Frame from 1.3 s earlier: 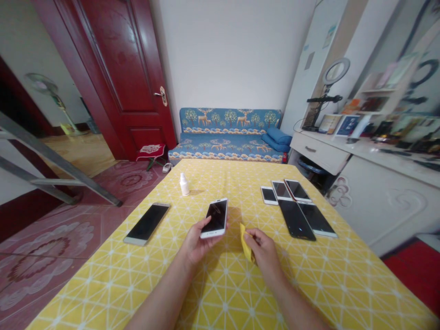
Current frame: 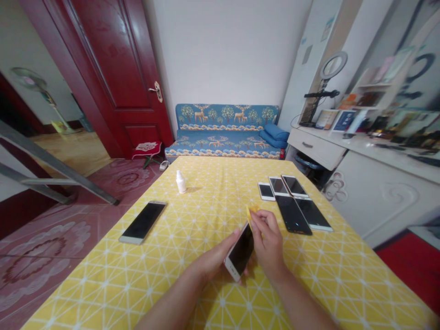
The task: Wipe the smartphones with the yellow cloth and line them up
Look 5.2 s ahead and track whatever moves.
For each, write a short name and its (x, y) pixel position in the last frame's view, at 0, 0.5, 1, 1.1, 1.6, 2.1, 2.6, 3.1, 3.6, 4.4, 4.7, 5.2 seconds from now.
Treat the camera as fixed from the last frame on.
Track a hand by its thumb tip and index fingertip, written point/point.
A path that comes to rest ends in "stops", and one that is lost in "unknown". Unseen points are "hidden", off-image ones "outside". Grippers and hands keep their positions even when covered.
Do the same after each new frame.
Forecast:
white smartphone with pink back: (241, 250) (229, 229) (234, 232) (241, 242) (242, 241) (241, 242) (242, 246) (229, 225) (213, 218) (228, 227) (236, 245) (215, 224)
yellow cloth: (250, 215) (219, 236) (230, 232) (234, 229) (267, 217) (260, 213) (256, 212) (243, 221) (231, 226) (222, 228) (252, 209) (233, 231)
left hand: (238, 229)/(253, 252) (221, 217)/(233, 236) (225, 218)/(238, 236) (230, 221)/(246, 243) (237, 233)/(250, 235) (234, 231)/(251, 239) (238, 231)/(244, 223) (222, 219)/(222, 208) (204, 217)/(199, 208) (221, 217)/(238, 221) (238, 229)/(250, 230) (207, 215)/(220, 209)
right hand: (255, 223)/(247, 211) (224, 251)/(212, 244) (237, 241)/(227, 237) (241, 240)/(232, 235) (270, 213)/(267, 213) (262, 215)/(257, 218) (262, 217)/(256, 215) (239, 228)/(233, 233) (226, 237)/(223, 243) (227, 240)/(223, 219) (252, 219)/(250, 205) (232, 234)/(228, 236)

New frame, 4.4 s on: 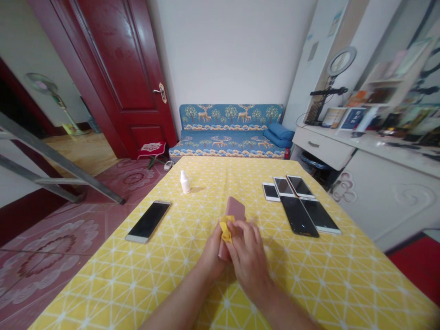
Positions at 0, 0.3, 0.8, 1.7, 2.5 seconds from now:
white smartphone with pink back: (232, 227) (240, 246) (219, 225) (226, 225) (271, 219)
yellow cloth: (226, 228) (256, 209) (237, 232) (227, 289) (227, 289)
left hand: (225, 218)/(242, 222) (243, 230)/(255, 231) (211, 215)/(224, 209) (226, 220)/(219, 207) (242, 231)/(239, 224)
right hand: (231, 240)/(227, 219) (257, 219)/(255, 206) (237, 235)/(233, 237) (236, 240)/(236, 240) (264, 224)/(261, 209)

